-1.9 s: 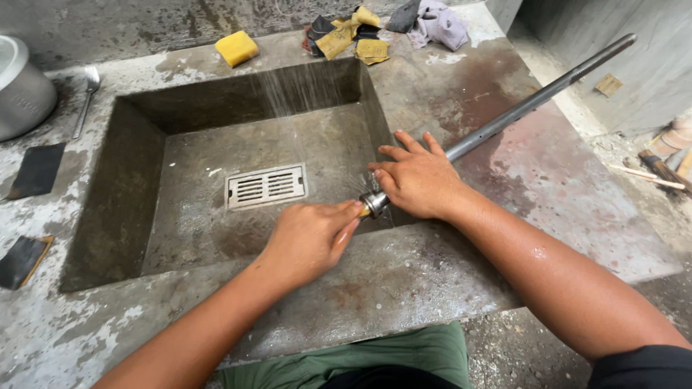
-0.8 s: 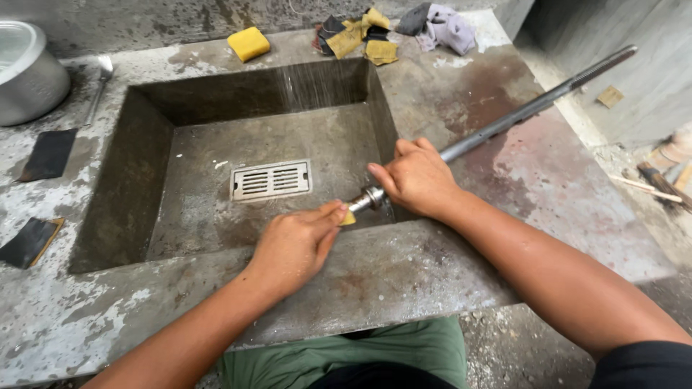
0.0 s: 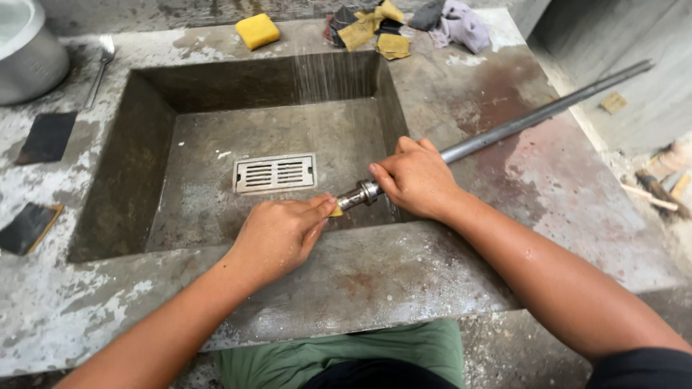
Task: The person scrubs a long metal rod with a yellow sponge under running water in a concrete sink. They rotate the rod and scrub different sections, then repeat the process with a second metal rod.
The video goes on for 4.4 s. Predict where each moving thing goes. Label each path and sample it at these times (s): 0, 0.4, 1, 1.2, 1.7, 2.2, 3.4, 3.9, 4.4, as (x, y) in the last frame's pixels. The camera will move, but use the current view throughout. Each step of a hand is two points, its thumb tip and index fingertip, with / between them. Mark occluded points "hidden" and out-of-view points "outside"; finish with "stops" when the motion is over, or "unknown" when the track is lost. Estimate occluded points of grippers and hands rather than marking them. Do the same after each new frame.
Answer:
small yellow scrubbing pad: (335, 210) (345, 219) (370, 210) (345, 224) (350, 218) (367, 206) (340, 218) (348, 216) (348, 213)
left hand: (327, 222)/(336, 205) (332, 228)/(345, 208) (352, 220)/(361, 201) (327, 233)/(342, 211) (332, 227)/(347, 204) (350, 215)/(358, 197) (325, 231)/(336, 212) (334, 223)/(345, 206) (336, 222)/(349, 206)
right hand: (371, 173)/(385, 185) (379, 176)/(394, 186) (382, 177)/(397, 189) stops

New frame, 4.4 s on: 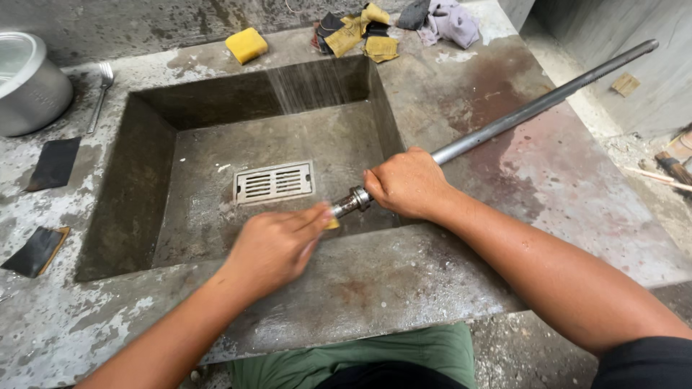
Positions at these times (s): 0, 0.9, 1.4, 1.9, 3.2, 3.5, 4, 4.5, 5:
small yellow scrubbing pad: (332, 224) (354, 211) (350, 218) (337, 224) (331, 225) (346, 217) (331, 229) stops

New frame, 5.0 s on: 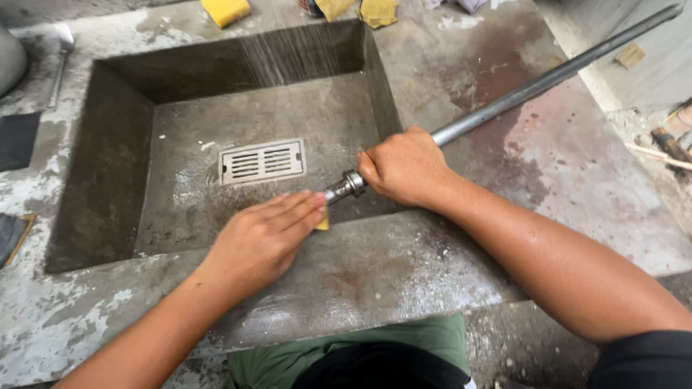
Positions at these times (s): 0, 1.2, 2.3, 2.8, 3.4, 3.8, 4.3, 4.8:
small yellow scrubbing pad: (322, 223) (332, 217) (340, 224) (330, 226) (347, 217) (352, 215) (341, 223) (335, 224)
left hand: (309, 230)/(327, 205) (308, 228)/(332, 199) (321, 231)/(340, 206) (311, 234)/(333, 206) (317, 228)/(344, 199) (323, 227)/(348, 198) (317, 228)/(342, 202) (314, 230)/(339, 205)

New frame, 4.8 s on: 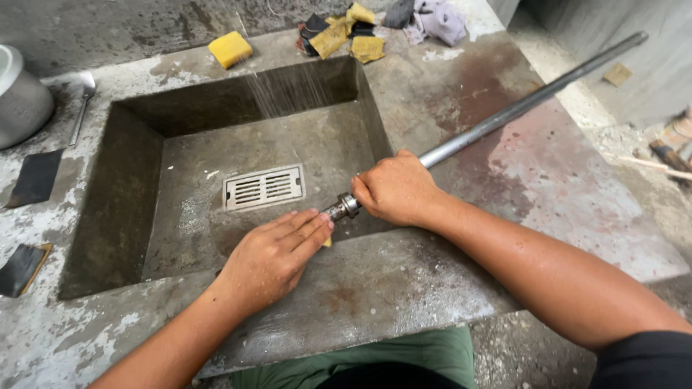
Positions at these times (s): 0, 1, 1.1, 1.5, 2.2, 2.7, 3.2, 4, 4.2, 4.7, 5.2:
small yellow scrubbing pad: (327, 241) (344, 226) (333, 234) (331, 239) (338, 233) (339, 226) (337, 228) (339, 225) (323, 238) (327, 237) (337, 226)
left hand: (307, 248)/(330, 223) (322, 238)/(338, 212) (311, 243)/(331, 218) (307, 247)/(330, 221) (321, 246)/(332, 221) (322, 239)/(331, 214) (321, 239)/(329, 214) (325, 238)/(328, 217) (312, 248)/(317, 225) (316, 248)/(322, 225) (324, 238)/(330, 218)
right hand: (354, 186)/(374, 198) (353, 184)/(376, 196) (353, 185)/(377, 197) (353, 185)/(377, 198) (352, 185)/(375, 198) (349, 181)/(372, 193) (349, 181)/(374, 194) (347, 180)/(360, 186) stops

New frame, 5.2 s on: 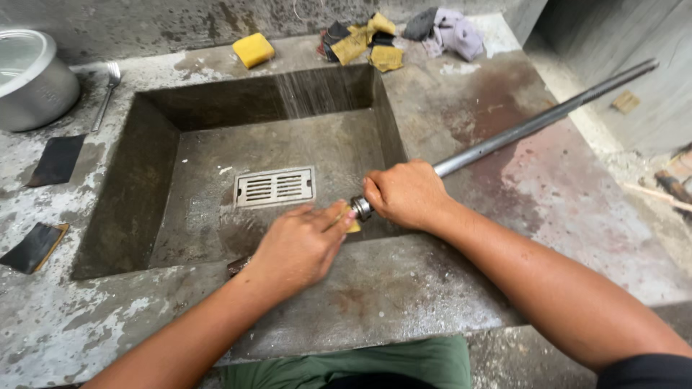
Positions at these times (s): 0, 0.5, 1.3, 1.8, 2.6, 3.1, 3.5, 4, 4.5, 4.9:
small yellow scrubbing pad: (353, 225) (348, 224) (353, 232) (336, 230) (295, 243) (286, 249) (342, 219) (317, 228) (318, 230) (360, 209)
left hand: (339, 235)/(346, 217) (333, 242)/(347, 217) (330, 245)/(348, 218) (330, 248)/(342, 226) (289, 261)/(299, 240) (279, 268)/(293, 245) (333, 233)/(342, 213) (310, 242)/(319, 225) (310, 248)/(322, 228) (348, 226)/(359, 208)
right hand: (364, 183)/(378, 193) (364, 180)/(380, 190) (365, 185)/(377, 193) (366, 185)/(379, 193) (361, 183)/(377, 194) (366, 182)/(378, 191) (374, 182)/(380, 182) (380, 184)/(390, 194) (376, 190)/(390, 197) (369, 183)/(391, 195)

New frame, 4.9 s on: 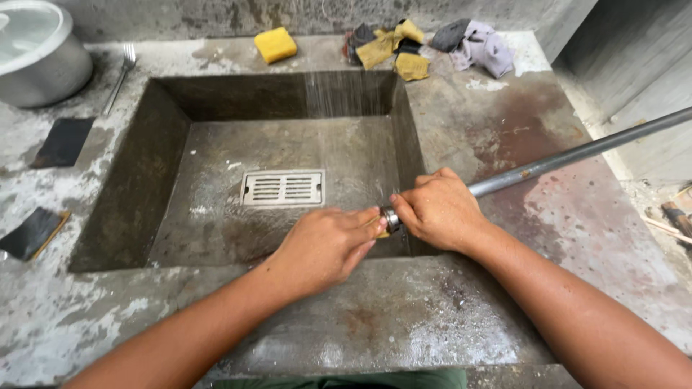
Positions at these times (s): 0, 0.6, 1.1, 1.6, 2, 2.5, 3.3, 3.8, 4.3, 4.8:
small yellow scrubbing pad: (381, 229) (372, 235) (377, 231) (379, 233) (373, 243) (382, 238) (364, 250) (369, 249) (346, 259) (384, 244)
left hand: (366, 246)/(378, 228) (358, 254)/(371, 233) (363, 250)/(375, 232) (364, 251)/(379, 229) (360, 260)/(374, 238) (366, 256)/(381, 234) (355, 264)/(364, 243) (361, 260)/(367, 244) (333, 272)/(352, 238) (359, 260)/(373, 236)

